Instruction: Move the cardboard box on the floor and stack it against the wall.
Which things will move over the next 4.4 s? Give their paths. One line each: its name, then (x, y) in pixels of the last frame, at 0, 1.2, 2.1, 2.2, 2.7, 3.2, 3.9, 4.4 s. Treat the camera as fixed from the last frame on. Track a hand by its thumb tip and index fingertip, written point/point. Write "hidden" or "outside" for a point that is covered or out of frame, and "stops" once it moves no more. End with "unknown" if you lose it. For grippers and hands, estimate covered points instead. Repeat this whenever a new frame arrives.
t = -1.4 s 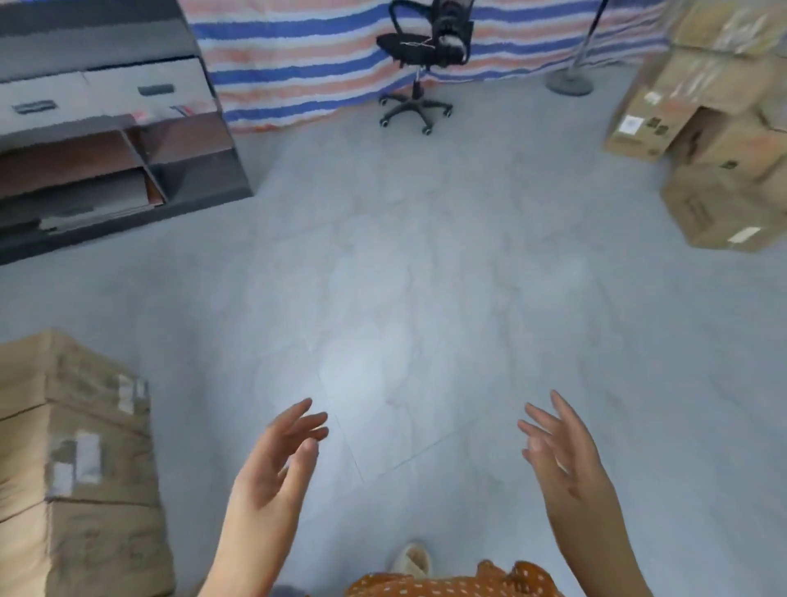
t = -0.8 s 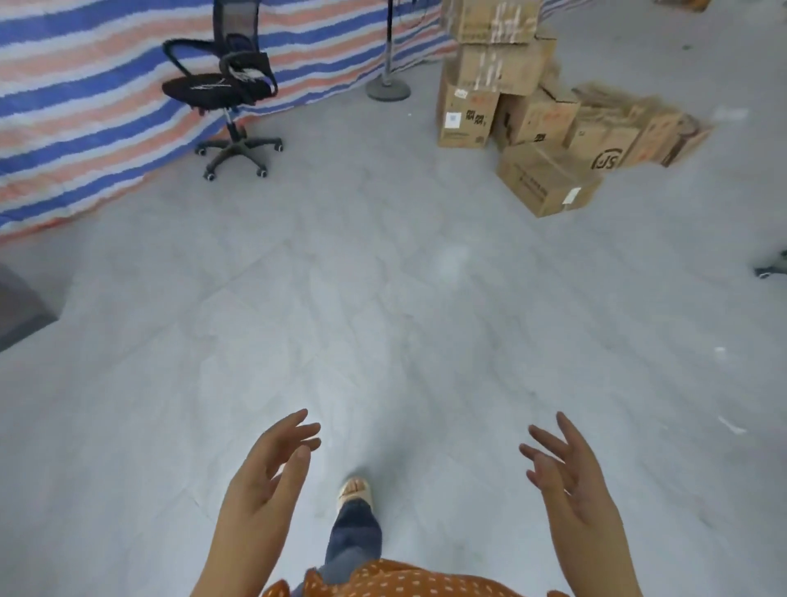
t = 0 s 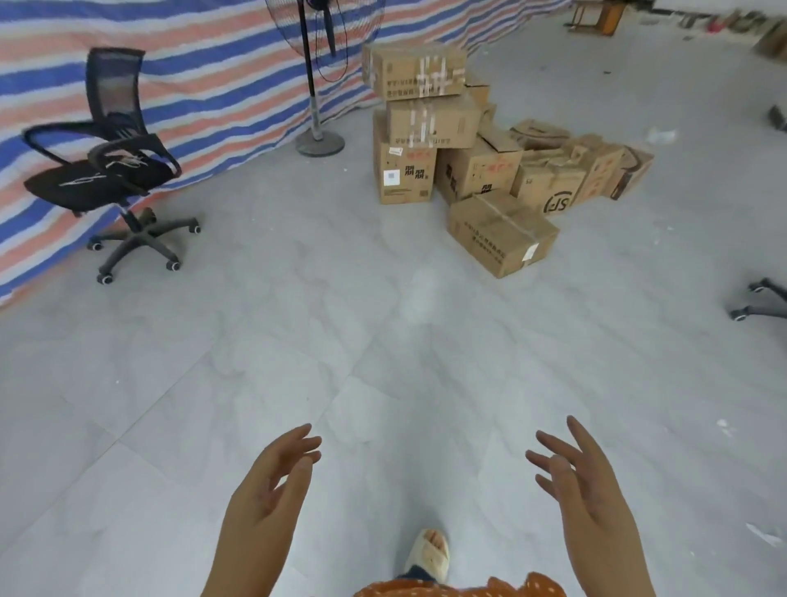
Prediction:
cardboard box with green marks and crinkled tape: (502, 231) (502, 231) (502, 231) (502, 231) (502, 231) (503, 230) (514, 192) (526, 110)
left hand: (316, 456)/(324, 425) (420, 115)/(423, 112) (484, 73)/(487, 69) (487, 70)/(488, 72) (478, 156)/(479, 160) (463, 205)/(457, 211) (479, 161)/(481, 165) (473, 86)/(473, 90)
right hand: (551, 444)/(564, 410) (512, 131)/(524, 155) (553, 78)/(562, 107) (555, 74)/(564, 101) (535, 190)/(539, 196) (515, 247)/(516, 257) (552, 201)/(551, 205) (572, 102)/(573, 118)

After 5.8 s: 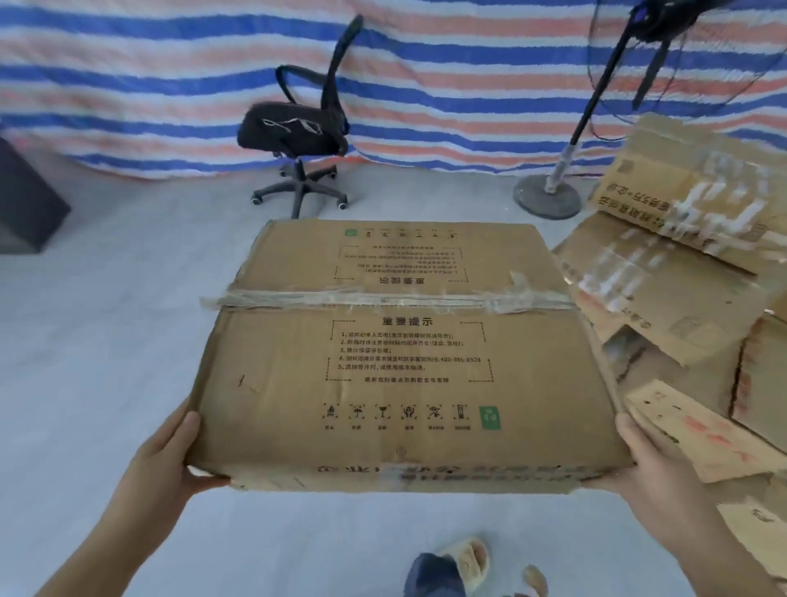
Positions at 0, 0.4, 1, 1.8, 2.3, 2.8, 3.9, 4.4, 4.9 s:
cardboard box with green marks and crinkled tape: (406, 351) outside outside outside hidden hidden hidden hidden hidden
left hand: (182, 415)/(199, 384) outside outside unknown
right hand: (610, 414)/(589, 392) (254, 419)/(248, 405) outside outside outside outside unknown

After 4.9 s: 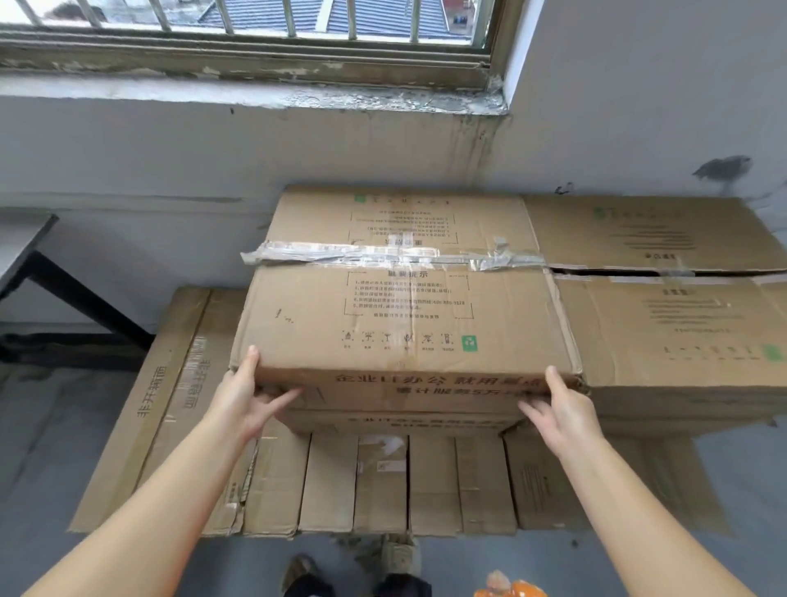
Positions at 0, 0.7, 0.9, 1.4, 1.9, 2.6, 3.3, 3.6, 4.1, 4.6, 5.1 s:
left hand: (257, 349)/(257, 361) (261, 430)/(250, 389) (187, 539)/(191, 479) outside unknown
right hand: (547, 370)/(539, 379) (545, 474)/(558, 429) outside/(537, 550) outside unknown

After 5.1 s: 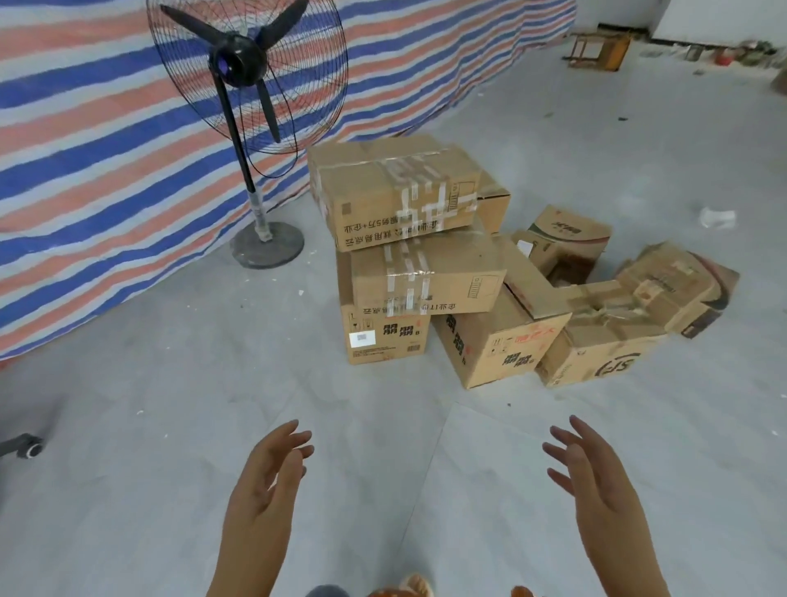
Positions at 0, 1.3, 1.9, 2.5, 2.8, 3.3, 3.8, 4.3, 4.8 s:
cardboard box with white tape strips: (393, 191) (396, 183) (386, 205) (361, 198) (329, 213) (241, 291) (149, 460) outside outside
left hand: (300, 446)/(305, 424) (348, 168)/(338, 174) (339, 188)/(332, 204) (315, 180)/(307, 192) (297, 205)/(291, 215) (225, 344)/(219, 349) outside outside outside
right hand: (572, 445)/(565, 414) (481, 134)/(480, 139) (462, 159)/(466, 173) (451, 149)/(447, 156) (422, 151)/(415, 156) (345, 184)/(337, 192) (225, 257)/(210, 267) outside outside

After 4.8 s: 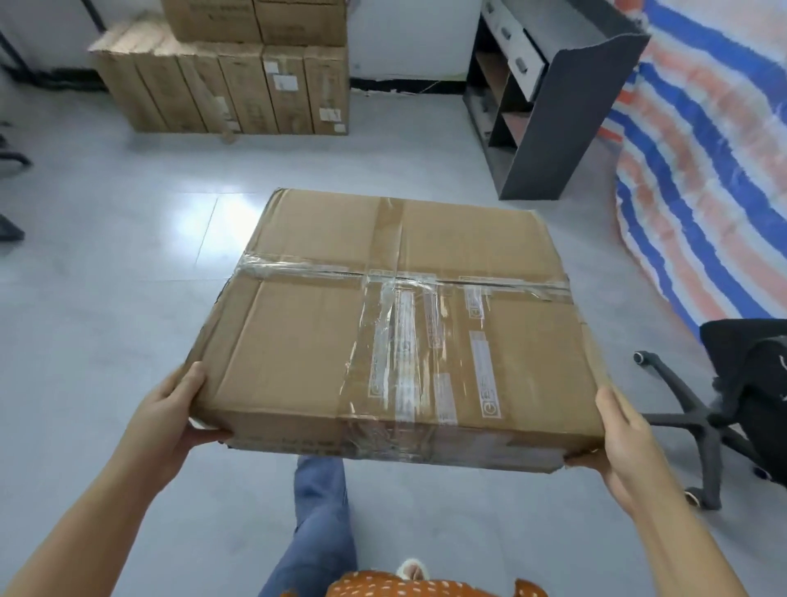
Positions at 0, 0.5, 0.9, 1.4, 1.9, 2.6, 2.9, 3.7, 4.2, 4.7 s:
cardboard box with white tape strips: (400, 327) (278, 166) (289, 104) (289, 35) outside outside outside outside outside outside
left hand: (201, 367)/(215, 358) (123, 205)/(133, 203) (173, 121)/(178, 122) (196, 57)/(199, 63) outside/(195, 5) outside outside outside outside outside
right hand: (604, 390)/(582, 376) (432, 197)/(423, 192) (407, 121)/(404, 124) (381, 44)/(377, 44) outside outside outside outside outside outside

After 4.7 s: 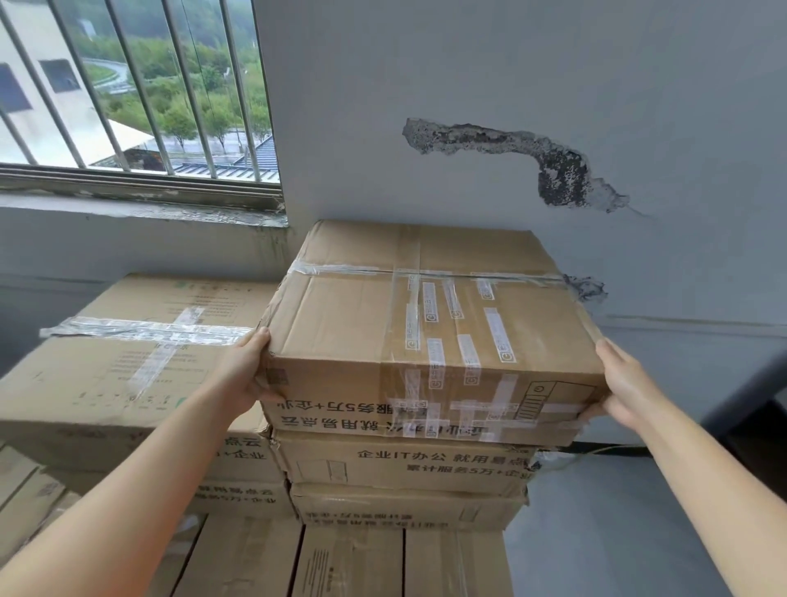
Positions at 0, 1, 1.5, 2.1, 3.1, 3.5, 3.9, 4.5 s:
cardboard box with white tape strips: (430, 330) (429, 355) (429, 355) hidden hidden hidden hidden hidden
left hand: (270, 330)/(276, 327) (341, 525)/(333, 485) outside/(399, 579) outside unknown
right hand: (598, 337)/(583, 333) (535, 571)/(552, 519) outside unknown

